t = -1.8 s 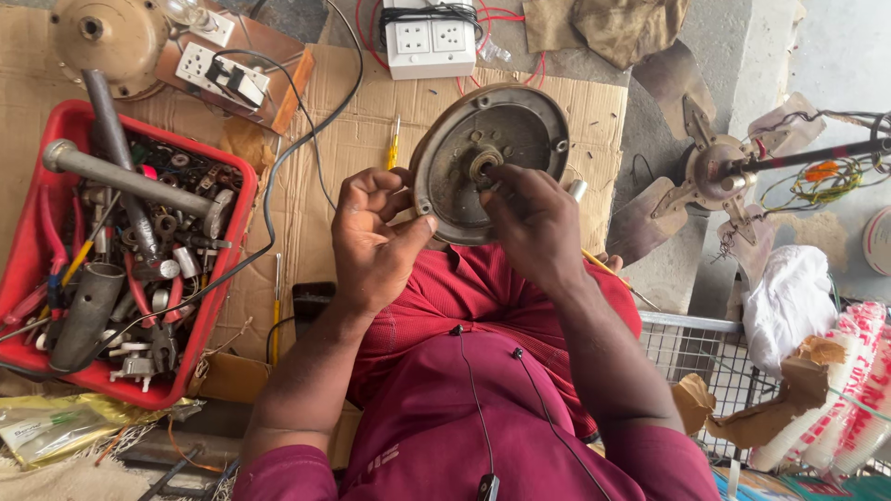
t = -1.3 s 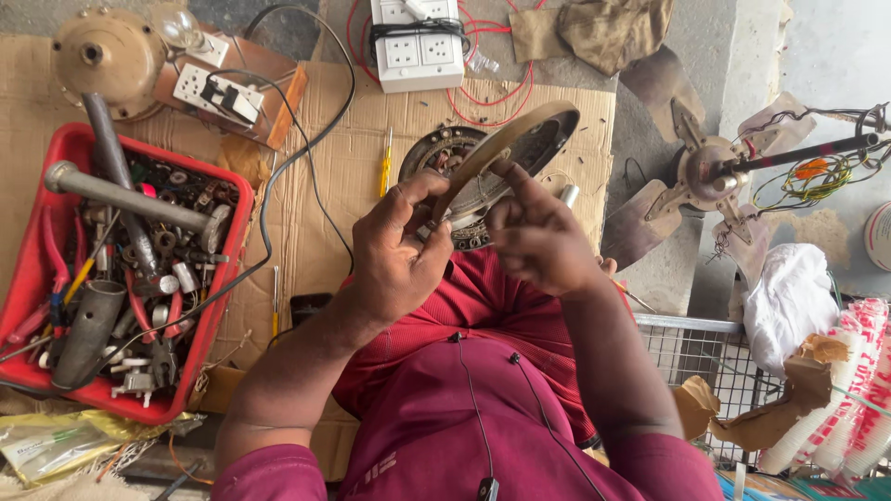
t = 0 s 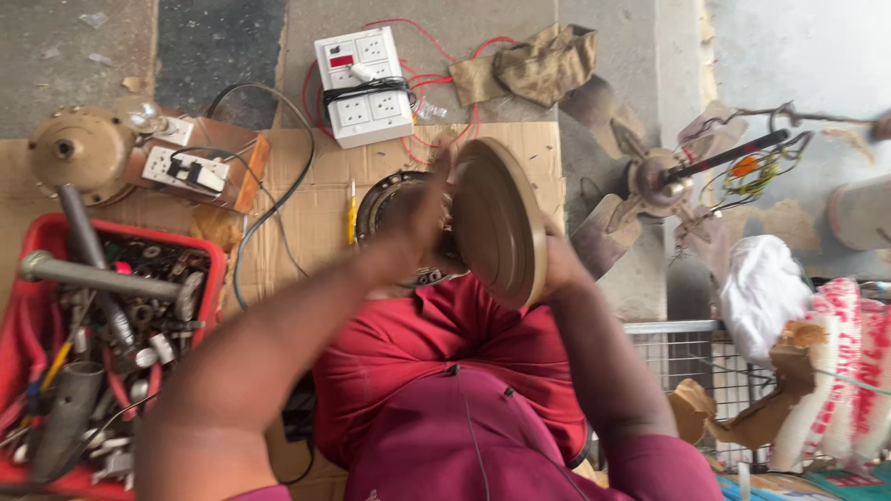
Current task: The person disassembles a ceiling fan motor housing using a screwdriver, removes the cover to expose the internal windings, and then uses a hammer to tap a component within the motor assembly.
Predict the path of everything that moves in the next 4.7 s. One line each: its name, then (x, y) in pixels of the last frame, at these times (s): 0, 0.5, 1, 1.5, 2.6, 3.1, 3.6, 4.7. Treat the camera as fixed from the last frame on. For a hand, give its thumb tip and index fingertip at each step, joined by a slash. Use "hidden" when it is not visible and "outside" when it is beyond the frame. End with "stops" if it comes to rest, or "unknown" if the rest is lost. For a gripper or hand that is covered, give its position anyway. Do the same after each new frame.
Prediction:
round metal motor cover: (498, 223) (465, 216) (490, 233) (494, 220) (515, 231) (556, 183) (534, 163) (530, 171)
left hand: (444, 145)/(458, 186) (451, 158)/(462, 147) (519, 251)/(473, 154) (522, 275)/(476, 132) (466, 179)/(500, 182) (406, 225)/(414, 208) (414, 221)/(416, 202) (293, 277)/(295, 287)
right hand: (510, 225)/(500, 192) (476, 240)/(461, 231) (493, 249)/(478, 239) (494, 255)/(482, 228) (584, 206)/(551, 195) (566, 182)/(552, 178) (535, 149)/(522, 151) (531, 187)/(527, 189)

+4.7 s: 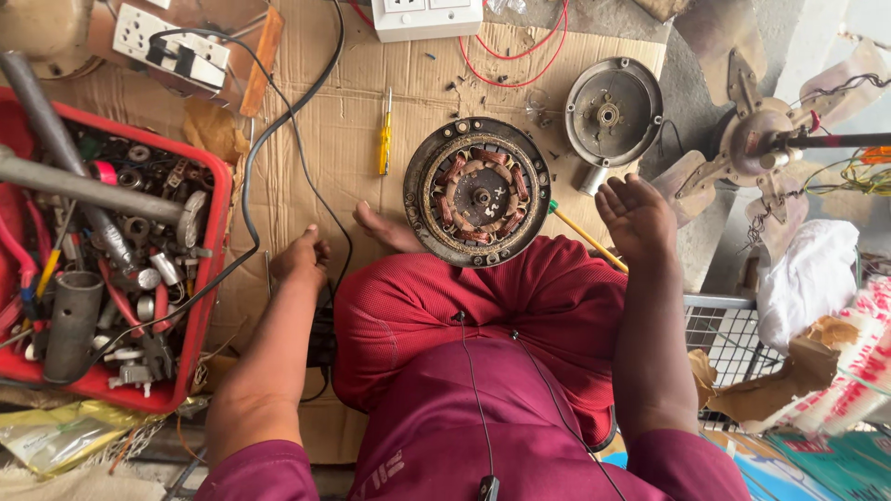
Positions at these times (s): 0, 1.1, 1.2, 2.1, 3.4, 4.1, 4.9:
motor housing with copper windings: (477, 192) (488, 202) (502, 203) (744, 163) (545, 194) (524, 201) (494, 176)
metal rotor ring: (480, 193) (488, 198) (502, 198) (712, 166) (532, 178) (626, 204) (642, 208)
left hand: (315, 218)/(316, 229) (422, 183)/(436, 192) (438, 192)/(447, 201) (685, 142)/(680, 157) (547, 215)/(516, 225) (498, 188)/(484, 176) (468, 131)/(459, 125)
right hand: (634, 164)/(621, 157) (549, 213)/(540, 183) (568, 217)/(554, 187) (779, 198)/(736, 161) (505, 264)/(548, 117) (654, 259)/(647, 158) (612, 210)/(698, 177)

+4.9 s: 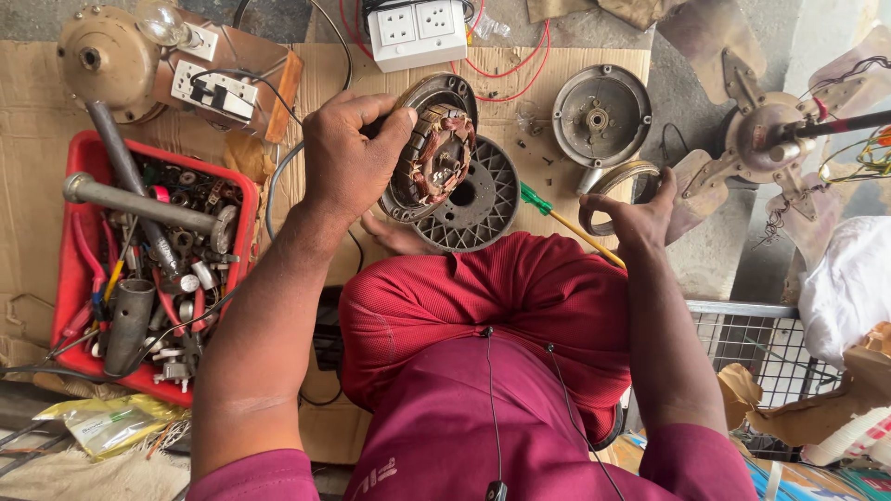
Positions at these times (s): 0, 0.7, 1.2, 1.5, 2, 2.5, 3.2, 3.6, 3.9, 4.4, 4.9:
motor housing with copper windings: (432, 147) (460, 142) (471, 137) (470, 135) (465, 122) (449, 123) (458, 183) (456, 188) (477, 151) (689, 19) (693, 23)
metal rotor ring: (621, 196) (671, 196) (670, 184) (649, 164) (622, 1) outside stops
left hand: (408, 112)/(405, 110) (449, 123)/(436, 109) (468, 135)/(452, 116) (481, 139)/(452, 125) (489, 148)/(452, 122) (464, 142)/(438, 119) (450, 221)/(424, 163) (443, 226)/(414, 171) (461, 197)/(430, 115) (610, 114)/outside unknown
right hand: (584, 196)/(672, 161) (748, 185)/(685, 159) (754, 167)/(645, 133) (683, 117)/(650, 128) outside (559, 112)/(535, 86) (532, 172)/(519, 149) (528, 185)/(517, 155) (551, 125)/(544, 110) outside outside

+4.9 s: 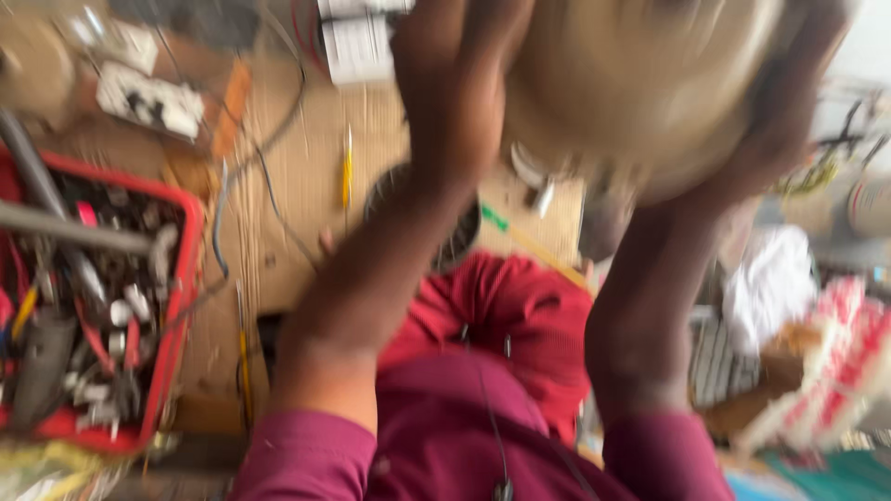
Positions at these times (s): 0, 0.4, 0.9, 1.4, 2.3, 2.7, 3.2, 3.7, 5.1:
motor housing with copper windings: (643, 77) (499, 118) (455, 219) (446, 225) (439, 221) (418, 197) (424, 192) (433, 184) (431, 181)
wooden socket board with bulb: (167, 90) (167, 90) (167, 90) (167, 90) (167, 90) (167, 90) (167, 90) (159, 94) (230, 122)
black and white charger plug: (160, 109) (160, 109) (160, 109) (160, 109) (160, 109) (160, 109) (160, 109) (160, 109) (221, 116)
right hand: (812, 55)/(783, 2) (597, 89)/(574, 75) (509, 161)/(491, 167) (496, 180)/(478, 187) (495, 187)/(481, 194) (453, 178)/(463, 167) (458, 170)/(467, 137) (471, 164)/(489, 131) (468, 152)/(480, 125)

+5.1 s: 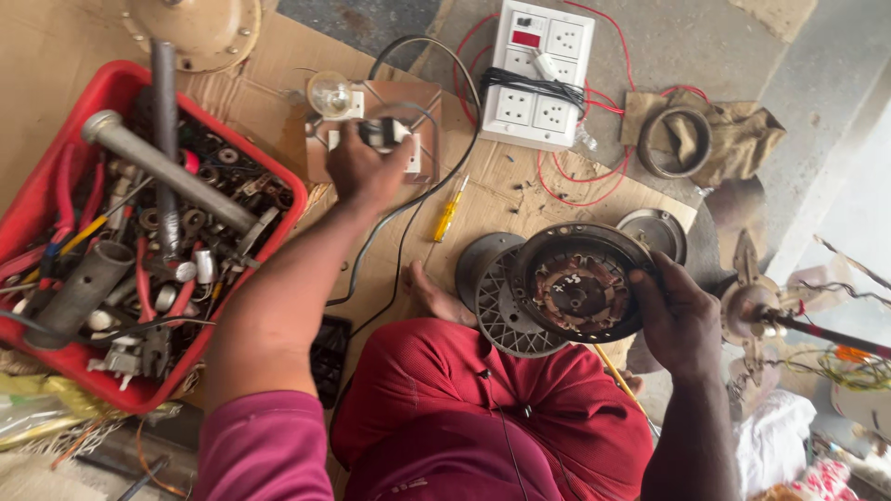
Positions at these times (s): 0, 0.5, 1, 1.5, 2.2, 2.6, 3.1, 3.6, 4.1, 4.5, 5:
motor housing with copper windings: (582, 283) (581, 281) (583, 279) (580, 281) (582, 286) (582, 284) (582, 295) (576, 311) (579, 306) (581, 309) (560, 322)
black and white charger plug: (381, 132) (316, 138) (318, 140) (337, 145) stops
thick black power cable: (369, 237) (369, 237) (369, 237) (369, 237) (369, 237) (369, 237) (375, 237) (360, 252) (310, 297) (336, 289) (356, 248)
left hand: (412, 140)/(371, 128) (339, 145)/(312, 138) (332, 141)/(313, 134) (354, 159)/(325, 136) (348, 194)/(344, 182) (395, 220)/(360, 149) (413, 254)/(384, 233) (373, 286)/(371, 266) (221, 312)/(200, 303) (238, 309)/(215, 299) (216, 283)/(201, 274)
right hand: (638, 277)/(652, 253) (637, 275)/(649, 252) (637, 271)/(644, 249) (637, 272)/(646, 250) (636, 277)/(648, 253) (637, 275)/(649, 253) (638, 292)/(648, 267) (633, 314)/(647, 287) (635, 310)/(653, 280) (639, 310)/(653, 283) (616, 320)/(629, 293)

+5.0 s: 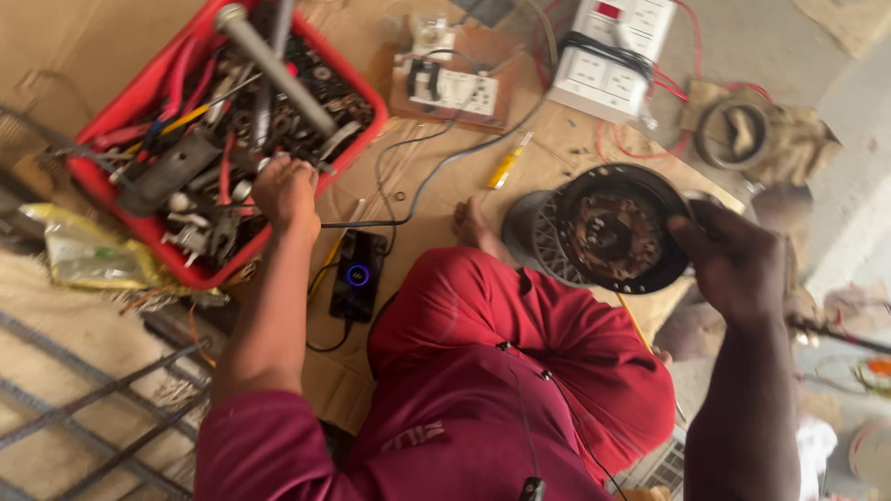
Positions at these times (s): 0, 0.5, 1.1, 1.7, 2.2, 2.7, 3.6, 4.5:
motor housing with copper windings: (621, 228) (602, 222) (632, 213) (632, 213) (632, 213) (632, 213) (632, 240) (629, 246)
metal-handled hammer: (270, 72) (270, 72) (260, 58) (245, 71) (312, 127) (469, 257) (625, 426) (616, 417)
left hand: (309, 159)/(298, 148) (290, 136)/(249, 109) (314, 149)/(269, 123) (257, 130)/(244, 152) unknown
right hand: (678, 225)/(692, 206) (661, 218)/(672, 204) (734, 215)/(713, 204) (725, 303)/(715, 296) (792, 297)/(792, 286) (792, 468)/(862, 351) (685, 364)/(678, 357) (679, 357)/(669, 352)

